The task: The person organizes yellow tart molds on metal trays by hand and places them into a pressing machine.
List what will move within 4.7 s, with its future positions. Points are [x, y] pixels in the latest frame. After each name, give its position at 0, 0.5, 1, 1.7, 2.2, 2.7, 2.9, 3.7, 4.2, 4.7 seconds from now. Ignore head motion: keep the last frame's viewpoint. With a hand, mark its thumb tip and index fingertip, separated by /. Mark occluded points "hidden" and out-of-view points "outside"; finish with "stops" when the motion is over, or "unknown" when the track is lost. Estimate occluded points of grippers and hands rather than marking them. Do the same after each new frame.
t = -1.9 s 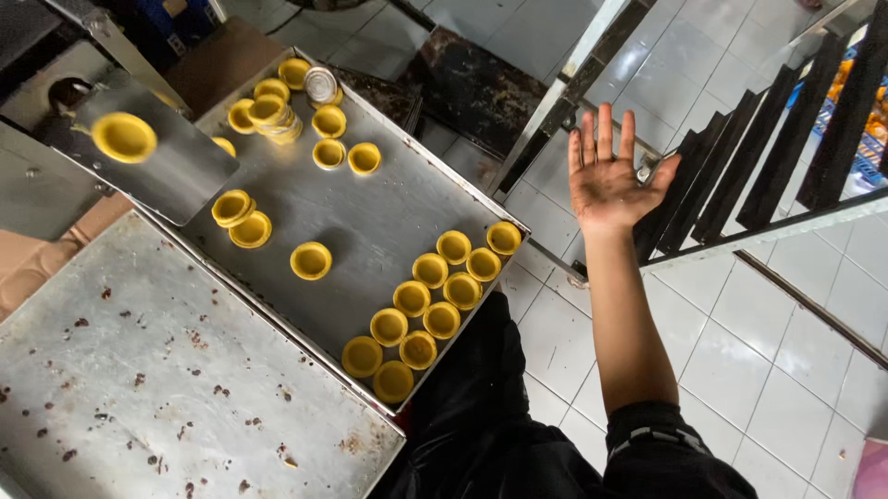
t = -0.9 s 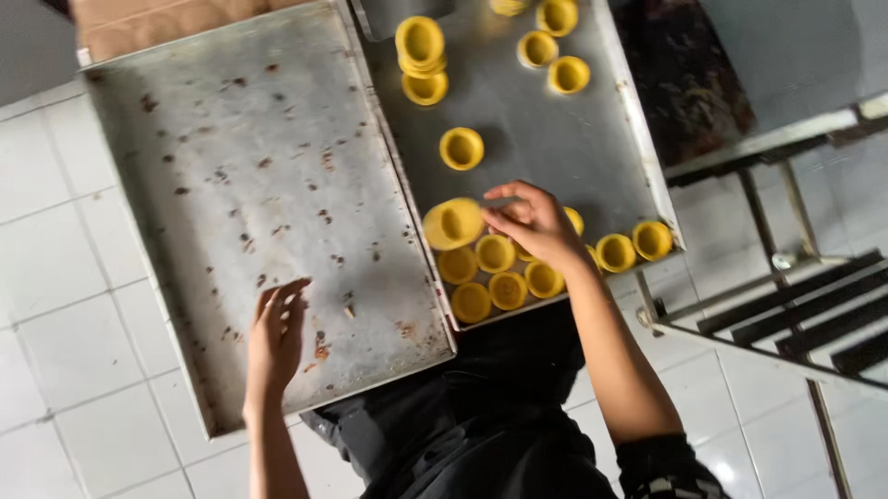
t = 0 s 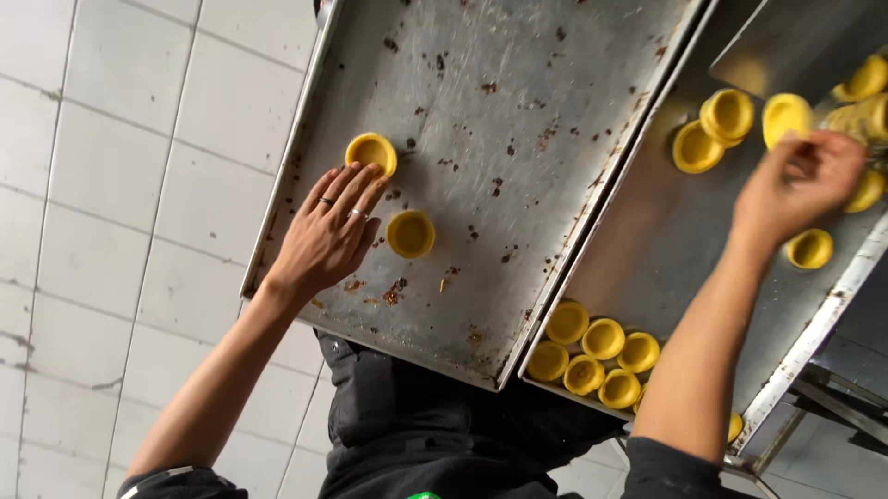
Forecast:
yellow tart mold: [370, 155] [453, 103] hidden hidden hidden outside stops
yellow tart mold: [411, 234] [461, 145] [661, 6] hidden hidden outside stops
yellow tart mold: [787, 121] [428, 273] [428, 273] [410, 287] [422, 252] [432, 208] [490, 163] outside stops
yellow tart mold: [727, 114] [735, 111] [733, 282] [678, 306] [641, 294] [524, 215] [524, 211] outside stops
yellow tart mold: [697, 147] [697, 147] [697, 147] [697, 147] [697, 147] [691, 205] [509, 261] [499, 196] [499, 196] [498, 157]
yellow tart mold: [566, 322] [566, 322] [566, 322] [566, 322] [566, 322] [566, 322] [566, 322] [566, 322] [411, 216] [465, 119]
yellow tart mold: [602, 338] [602, 338] [602, 338] [602, 338] [602, 338] [602, 338] [602, 338] [599, 340] [431, 251] [431, 251]
left hand: [377, 220]/[386, 176] [445, 179]/[462, 133] [670, 45]/[651, 10] [409, 304]/[424, 271] [424, 291]/[439, 252] [453, 266]/[470, 218] [501, 241]/[513, 197] [601, 26]/outside [421, 291]/[429, 232] [483, 200]/[485, 159]
right hand: [799, 138]/[811, 138] [735, 124]/[754, 120] [743, 293]/[754, 296] [676, 309]/[690, 315] [639, 297]/[655, 297] [693, 215]/[714, 218] [595, 289]/[607, 262] [611, 353]/[622, 333] [586, 298]/[599, 278] [628, 349]/[644, 354]

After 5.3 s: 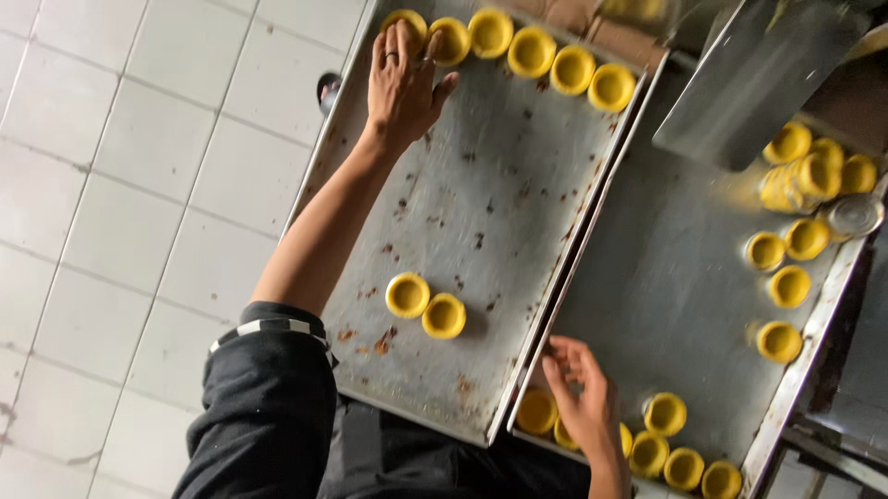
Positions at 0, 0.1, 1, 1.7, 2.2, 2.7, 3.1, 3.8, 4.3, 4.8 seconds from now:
yellow tart mold: [447, 42] [453, 26] hidden [456, 15] stops
yellow tart mold: [404, 30] [413, 7] hidden outside stops
yellow tart mold: [408, 295] [408, 295] [411, 280] [555, 112] stops
yellow tart mold: [444, 316] [444, 316] [449, 303] [595, 132] stops
yellow tart mold: [665, 413] [665, 413] [662, 410] [379, 303] [409, 305] [450, 304] [470, 98] [481, 82] stops
yellow tart mold: [536, 412] [536, 412] [536, 412] [517, 368] [468, 324] [472, 316] [508, 102] [519, 99] stops
brown-stained yellow tart mold: [566, 434] [566, 434] [566, 434] [557, 408] [550, 389] [397, 363] [397, 363] [399, 310] [405, 296] [415, 170]
yellow tart mold: [610, 438] [610, 438] [610, 438] [610, 438] [610, 438] [614, 430] [512, 384] [405, 388] [377, 357] [388, 148]
yellow tart mold: [647, 453] [647, 453] [647, 453] [647, 453] [647, 453] [647, 453] [647, 453] [649, 470] [412, 373] [412, 373]
yellow tart mold: [683, 469] [683, 469] [683, 469] [683, 469] [683, 469] [683, 469] [683, 469] [683, 469] [683, 469] [678, 450]
left hand: [459, 73]/[437, 29] [467, 56]/[449, 9] [436, 342]/[438, 304] [605, 165]/[607, 127] [411, 281]/[413, 264] [445, 354]/[463, 328] [509, 154]/[497, 133] [411, 338]/[415, 332] [379, 399]/[396, 361] [401, 195]/[410, 152]
right hand: [549, 363]/[550, 343] [554, 366]/[556, 351] [666, 415]/[680, 409] [554, 437]/[574, 386] [599, 433]/[612, 428] [622, 434]/[634, 420] [580, 436]/[604, 394] [652, 462]/[644, 445] [609, 421]/[613, 395] [653, 456]/[665, 429]

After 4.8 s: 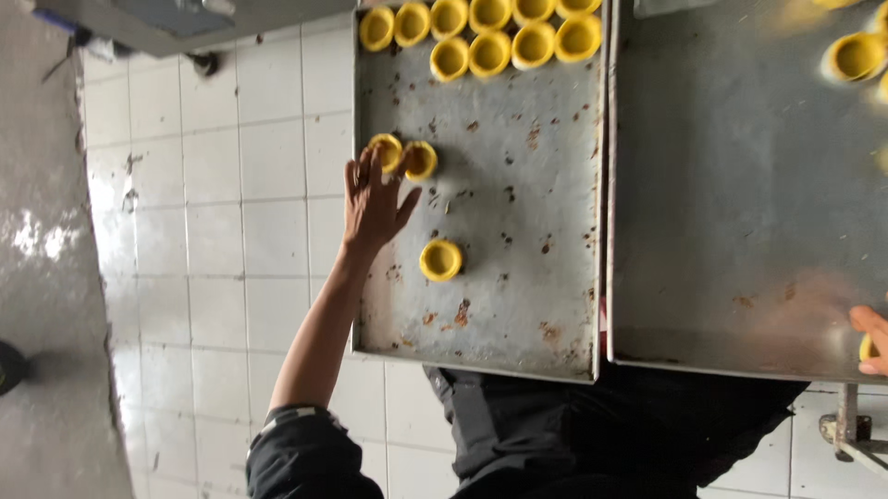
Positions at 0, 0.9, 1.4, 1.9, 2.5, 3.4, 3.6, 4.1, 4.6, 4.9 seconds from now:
brown-stained yellow tart mold: [418, 161] hidden hidden [415, 66] stops
yellow tart mold: [384, 152] hidden hidden [380, 69] stops
yellow tart mold: [441, 259] [437, 257] [443, 256] [443, 256] [421, 211] [404, 182] [476, 137] [529, 89] stops
yellow tart mold: [871, 347] [450, 280] [443, 285] [478, 306] [442, 258] [442, 258] [442, 258] [442, 258] [482, 252] [498, 298]
yellow tart mold: hidden outside [560, 299] [482, 175] [482, 175] [438, 190] [520, 130] [578, 86] stops
yellow tart mold: hidden hidden hidden outside [517, 245] [517, 302] [517, 302] [517, 302] [517, 302] [536, 299]
yellow tart mold: hidden hidden hidden hidden [652, 70] [687, 153] [658, 231] [524, 262] [535, 257] [572, 257]
yellow tart mold: hidden hidden hidden hidden hidden hidden [679, 122] [680, 181] [566, 193] [574, 197]
left hand: [418, 187]/[408, 149] [414, 286]/[416, 265] [458, 284]/[427, 298] [474, 298]/[469, 284] [454, 249]/[442, 221] [454, 214]/[438, 196] [530, 166]/[517, 144] [541, 184]/[534, 159] [504, 312]/[495, 265] [538, 342]/[535, 305]
right hand: [848, 368]/[850, 331] outside [659, 329]/[659, 309] outside [560, 183]/[563, 161] [697, 163]/[733, 135] [675, 239]/[695, 223] [696, 181]/[723, 168] [539, 286]/[543, 259] [552, 257]/[558, 216]

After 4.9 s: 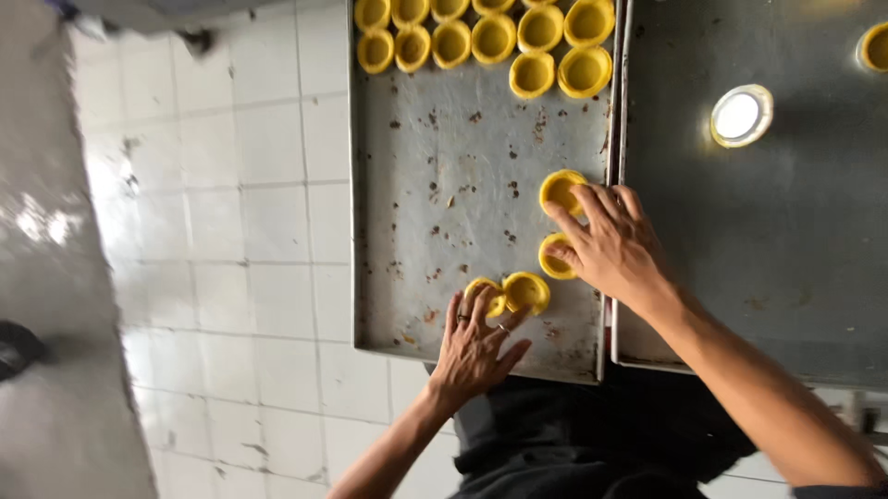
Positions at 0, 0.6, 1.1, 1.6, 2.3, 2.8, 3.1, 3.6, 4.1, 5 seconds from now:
yellow tart mold: [483, 297] [423, 89] [430, 85] stops
yellow tart mold: [584, 71] [584, 71] [584, 71] [584, 71] [584, 71] [584, 71] [574, 69] [566, 75] stops
yellow tart mold: [524, 292] [465, 82] [473, 82] stops
yellow tart mold: [559, 255] [475, 330] [452, 324] [432, 318] [365, 110] [359, 82] [358, 80] [354, 91] stops
yellow tart mold: [563, 193] [512, 302] [498, 305] [472, 327] [401, 110] [394, 82] [392, 82] [388, 92] stops
yellow tart mold: [741, 115] [720, 119] [504, 220] [422, 234] [434, 221] [523, 244] [523, 244] [521, 252] [435, 236] [365, 294]
yellow tart mold: hidden hidden [644, 94] [679, 138] [554, 332] [554, 332] [554, 332] [554, 332] [554, 332] [403, 277]
yellow tart mold: hidden hidden hidden hidden [754, 46] [754, 46] [754, 46] [754, 46] [607, 192] [472, 250]
yellow tart mold: hidden hidden hidden hidden hidden hidden hidden [753, 142] [753, 142] [664, 245]
left hand: [524, 339]/[522, 302] [488, 115]/[465, 93] [495, 353]/[500, 339] [465, 368]/[467, 335] [409, 144]/[397, 107] [409, 112]/[393, 76] [406, 97]/[382, 68] [515, 275]/[519, 249] [439, 288]/[432, 255] [421, 317]/[402, 284]
right hand: [539, 254]/[547, 211] [642, 158]/[670, 139] [581, 208]/[602, 191] [681, 141]/[713, 111] [457, 272]/[444, 234] [470, 113]/[486, 74] [469, 109]/[489, 64] [685, 176]/[731, 156] [681, 163]/[707, 161] [561, 248]/[556, 237]

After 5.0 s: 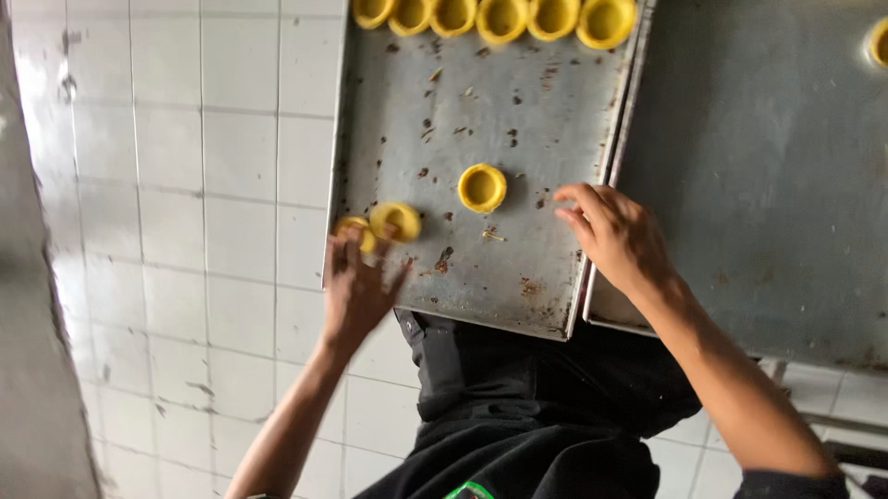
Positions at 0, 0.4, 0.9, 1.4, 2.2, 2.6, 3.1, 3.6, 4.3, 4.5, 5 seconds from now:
yellow tart mold: [354, 234] [498, 107] [534, 72] [534, 72] [534, 72] [534, 72] [534, 72] [534, 72] [545, 69] [546, 70] [545, 79]
yellow tart mold: [395, 222] [545, 120] [583, 88] [582, 87] [582, 87] [582, 87] [582, 87] [582, 87] [596, 68] [598, 69] [593, 79]
yellow tart mold: [481, 187] [481, 187] [481, 187] [424, 200] [441, 66] [445, 67] [445, 67] [445, 67] [445, 67] [445, 67] [454, 66]
yellow tart mold: [667, 217] [626, 253] [613, 278] [499, 199] [489, 74] [492, 70] [492, 70] [492, 70] [492, 70] [492, 70] [500, 71]
yellow tart mold: hidden hidden hidden [737, 8] [649, 277] [473, 250] [395, 230] [391, 222] [359, 72] stops
yellow tart mold: hidden hidden hidden hidden [700, 214] [701, 229] [522, 241] [425, 252] [404, 79] [404, 79] [403, 70]
yellow tart mold: hidden hidden [723, 24] [720, 38] [636, 289] [636, 289] [636, 289] [546, 268] [487, 258] stops
left hand: [411, 264]/[396, 227] [535, 171]/[535, 130] [574, 143]/[566, 86] [471, 232]/[456, 192] [509, 110]/[491, 68] [434, 194]/[438, 161] [429, 264]/[414, 222] [415, 276]/[415, 257] [417, 117]/[401, 75] [414, 120]/[402, 76] [409, 112]/[399, 70]
right hand: [566, 208]/[563, 197] [614, 235]/[642, 209] [628, 273]/[639, 262] [733, 12]/[776, 4] [669, 269]/[679, 267] [667, 217]/[689, 206] [603, 259]/[615, 238] [582, 270]/[601, 255] [523, 112]/[561, 74] [516, 119]/[557, 76] [441, 101]/[468, 61]

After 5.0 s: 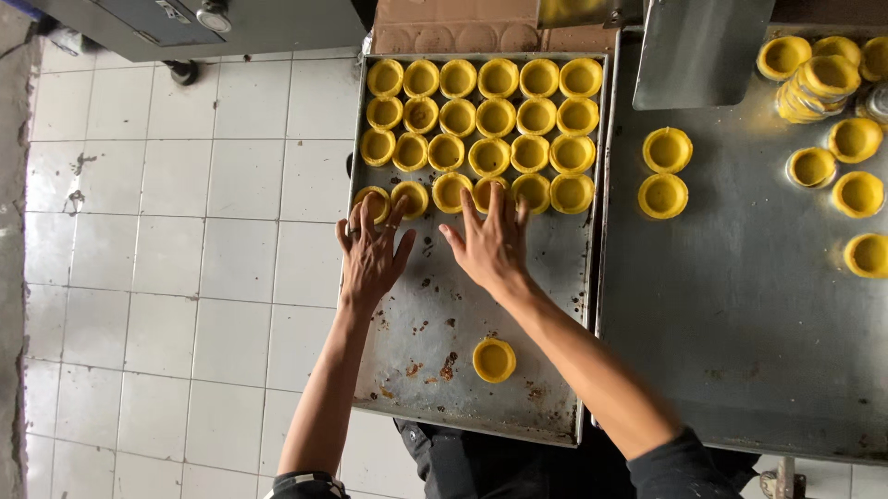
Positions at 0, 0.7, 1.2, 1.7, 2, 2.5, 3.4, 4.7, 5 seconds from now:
yellow tart mold: [370, 204] [375, 186] [374, 185] [368, 209] stops
yellow tart mold: [494, 360] [472, 353] [413, 334] [413, 334] [413, 334] [413, 334] [419, 333] [382, 349] [382, 349]
yellow tart mold: [662, 195] [538, 313] [493, 337] stops
yellow tart mold: [667, 150] [667, 150] [663, 244] [528, 314] [528, 314] [528, 314] [528, 314] [528, 314] hidden
yellow tart mold: hidden hidden [661, 184] [651, 200] [595, 244] [554, 270] stops
left hand: [414, 232]/[405, 200] [476, 396]/[479, 363] [426, 226]/[407, 197] [438, 212]/[422, 174] [471, 195]/[442, 183] [403, 167]/[384, 150] [422, 292]/[411, 271] [521, 386]/[522, 381] [599, 470]/[613, 457]
right hand: [443, 224]/[464, 191] [639, 233]/[645, 226] [666, 248]/[676, 248] [659, 204]/[684, 200] [603, 244]/[621, 230] [535, 267]/[542, 259] [712, 9]/[741, 8] [559, 351]/[566, 325] [532, 332]/[530, 310]

